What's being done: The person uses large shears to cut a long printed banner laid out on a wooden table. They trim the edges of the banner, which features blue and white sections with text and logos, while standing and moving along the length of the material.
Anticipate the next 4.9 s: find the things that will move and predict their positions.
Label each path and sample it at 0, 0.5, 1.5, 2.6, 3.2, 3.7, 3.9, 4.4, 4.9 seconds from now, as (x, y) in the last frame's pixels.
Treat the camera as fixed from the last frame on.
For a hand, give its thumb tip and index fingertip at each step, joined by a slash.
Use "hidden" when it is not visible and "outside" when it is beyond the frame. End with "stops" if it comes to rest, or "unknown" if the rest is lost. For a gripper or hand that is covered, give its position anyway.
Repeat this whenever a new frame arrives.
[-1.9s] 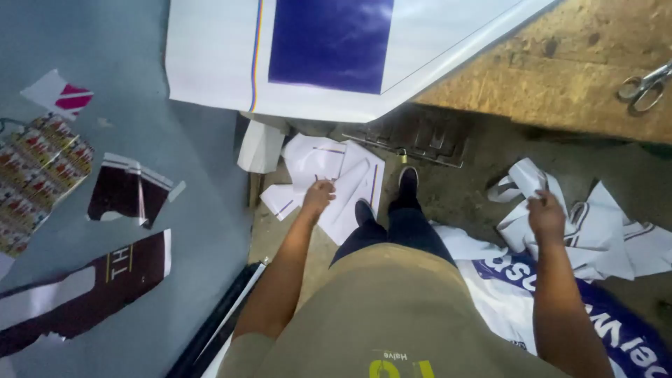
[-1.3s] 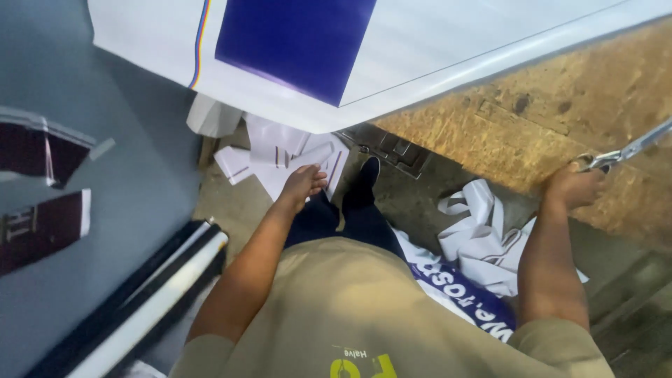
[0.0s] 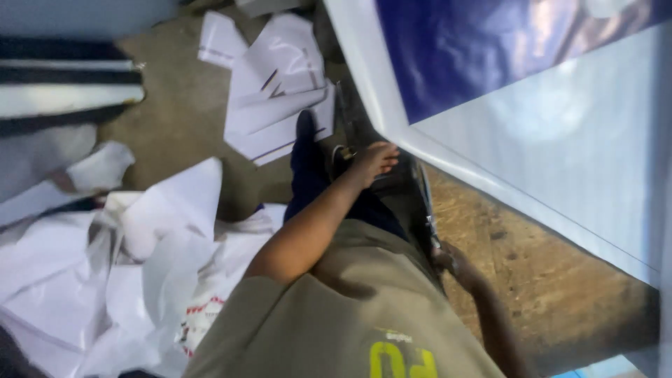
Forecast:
large metal shears: (429, 215) (444, 200) (444, 189) (432, 185) (432, 176) (429, 175) (430, 172) (430, 159) (429, 148)
left hand: (395, 142)/(392, 142) (403, 132)/(395, 138) (407, 138)/(384, 140) stops
right hand: (432, 250)/(427, 246) (439, 225)/(442, 227) (429, 214)/(433, 215) (424, 213)/(430, 218) (420, 201)/(428, 206) (419, 201)/(428, 207) (420, 197)/(428, 206) (418, 189)/(429, 199) (413, 178)/(424, 188)

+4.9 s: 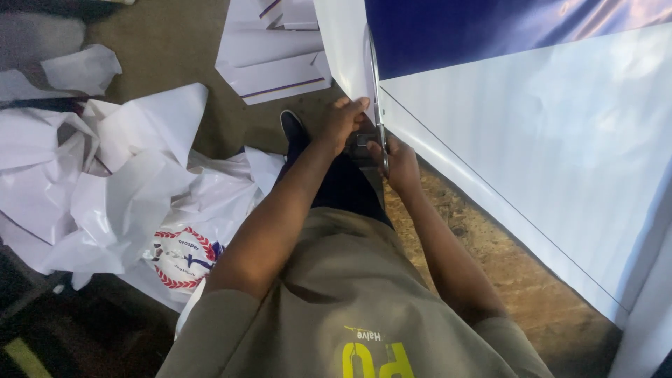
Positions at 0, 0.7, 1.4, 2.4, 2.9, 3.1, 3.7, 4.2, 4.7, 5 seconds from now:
large metal shears: (378, 107) (375, 83) (370, 58) (373, 39) (373, 40) (372, 36) (368, 2) outside outside outside
white banner offcut strip: (343, 47) (342, 45) (340, 42) (344, 12) (341, 10) (341, 7) (338, 0) (336, 2) outside outside
left hand: (373, 97)/(365, 104) (364, 100)/(359, 113) (358, 103)/(361, 106) outside/(331, 3) outside/(333, 5) outside/(333, 5) (328, 1)/(332, 5) outside/(334, 9) (330, 1)/(329, 11) (324, 3)/(324, 16)
right hand: (366, 143)/(378, 158) (380, 114)/(375, 130) (364, 96)/(369, 111) (353, 75)/(367, 87) (355, 81)/(379, 96) (354, 76)/(372, 89) (348, 44)/(376, 64) (339, 6)/(365, 34) outside/(366, 9) outside

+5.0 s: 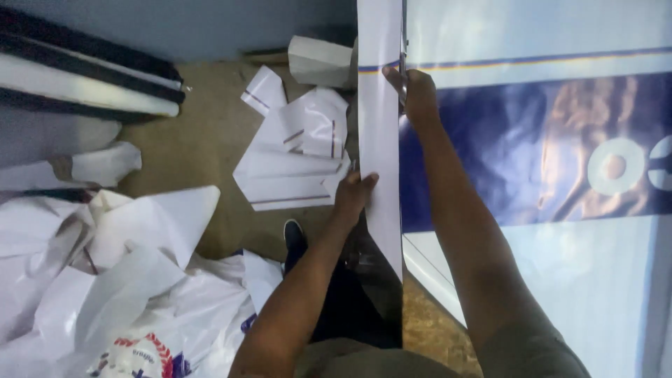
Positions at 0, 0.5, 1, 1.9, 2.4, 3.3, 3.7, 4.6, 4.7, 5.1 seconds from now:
large metal shears: (403, 58) (399, 29) (388, 228) (335, 111) (353, 88) (358, 86) (357, 89) (374, 84) (375, 84) (387, 80)
white banner offcut strip: (380, 136) (325, 208) (174, 137) hidden hidden hidden hidden hidden hidden hidden
left hand: (379, 175)/(374, 180) (319, 198)/(311, 199) (206, 148)/(206, 149) (401, 75)/(386, 79) (400, 81)/(387, 81) (403, 73)/(387, 78) (404, 72)/(386, 78) (393, 73)/(377, 81) (395, 72)/(378, 81) (386, 74)/(368, 80)
right hand: (386, 67)/(400, 87) (385, 74)/(396, 77) (373, 257)/(375, 264) (310, 104)/(291, 113) (322, 65)/(303, 83) (329, 60)/(311, 78) (332, 66)/(313, 82) (347, 63)/(329, 79) (347, 63)/(329, 80) (359, 57)/(339, 73)

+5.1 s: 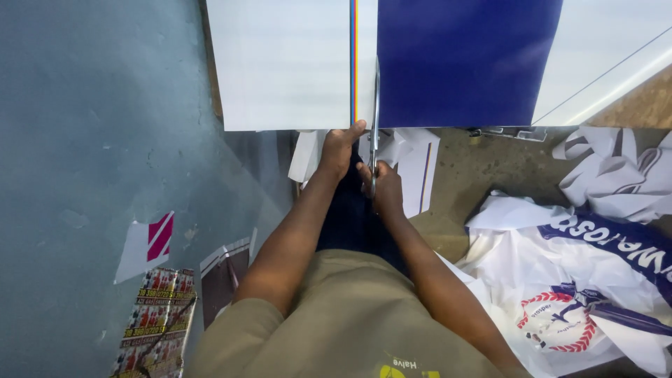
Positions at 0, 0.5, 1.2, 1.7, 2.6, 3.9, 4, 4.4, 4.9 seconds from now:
large metal shears: (375, 131) (376, 120) (378, 88) (380, 61) (363, 21) (380, 12) (380, 11) (378, 2) outside
left hand: (363, 125)/(362, 137) (371, 119)/(370, 131) (367, 119)/(365, 133) (372, 113)/(368, 126) (357, 133)/(359, 132) (381, 128)/(379, 87) (382, 128)/(379, 87) (381, 127)/(380, 87) (379, 123)/(382, 82)
right hand: (355, 163)/(365, 180) (353, 151)/(364, 168) (360, 115)/(373, 133) (365, 86)/(378, 106) (346, 49)/(362, 67) (365, 49)/(372, 61) (365, 51)/(372, 63) (364, 43)/(371, 54) (366, 17)/(372, 30)

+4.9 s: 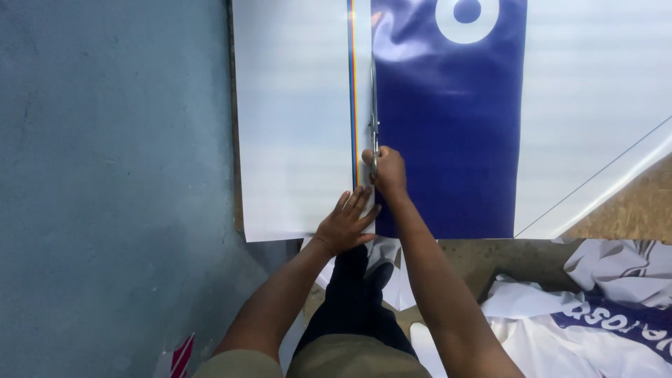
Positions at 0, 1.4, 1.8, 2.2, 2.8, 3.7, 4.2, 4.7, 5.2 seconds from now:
large metal shears: (375, 123) (372, 45) (371, 24) (373, 14) (368, 34) (468, 281) (488, 265) (497, 256) (498, 255)
left hand: (380, 239)/(381, 206) (380, 237)/(383, 203) (379, 238)/(382, 203) (377, 238)/(382, 205) (377, 237)/(378, 204) (441, 236)/(458, 231) (451, 233)/(454, 236) stops
right hand: (366, 154)/(371, 161) (364, 81)/(368, 89) (362, 61)/(367, 70) (364, 50)/(368, 58) (366, 67)/(366, 79) (442, 306)/(434, 306) (456, 285)/(449, 288) (464, 273)/(457, 279) (467, 271)/(459, 280)

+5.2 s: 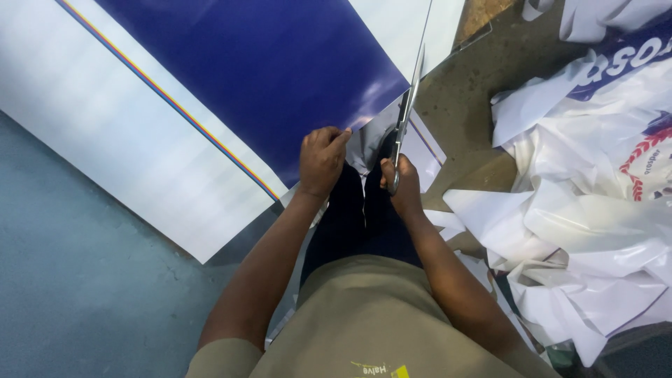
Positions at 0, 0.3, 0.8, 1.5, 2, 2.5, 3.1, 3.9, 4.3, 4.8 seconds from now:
large metal shears: (404, 121) (405, 119) (403, 122) (411, 96) (414, 86) (418, 65) (423, 37) (430, 6) outside outside
left hand: (343, 138)/(350, 135) (343, 139)/(350, 135) (343, 138)/(349, 135) (345, 139)/(350, 135) (345, 140)/(351, 135) (344, 140)/(351, 134) (341, 142)/(349, 135) (345, 143)/(349, 137) (316, 39)/(281, 19) (326, 31)/(279, 17)
right hand: (383, 159)/(385, 171) (383, 160)/(384, 175) (379, 159)/(381, 177) (383, 126)/(388, 149) (386, 120)/(392, 142) (387, 102)/(396, 125) (394, 69)/(400, 94) (399, 36)/(411, 70) (402, 29)/(413, 64) (408, 1)/(417, 38)

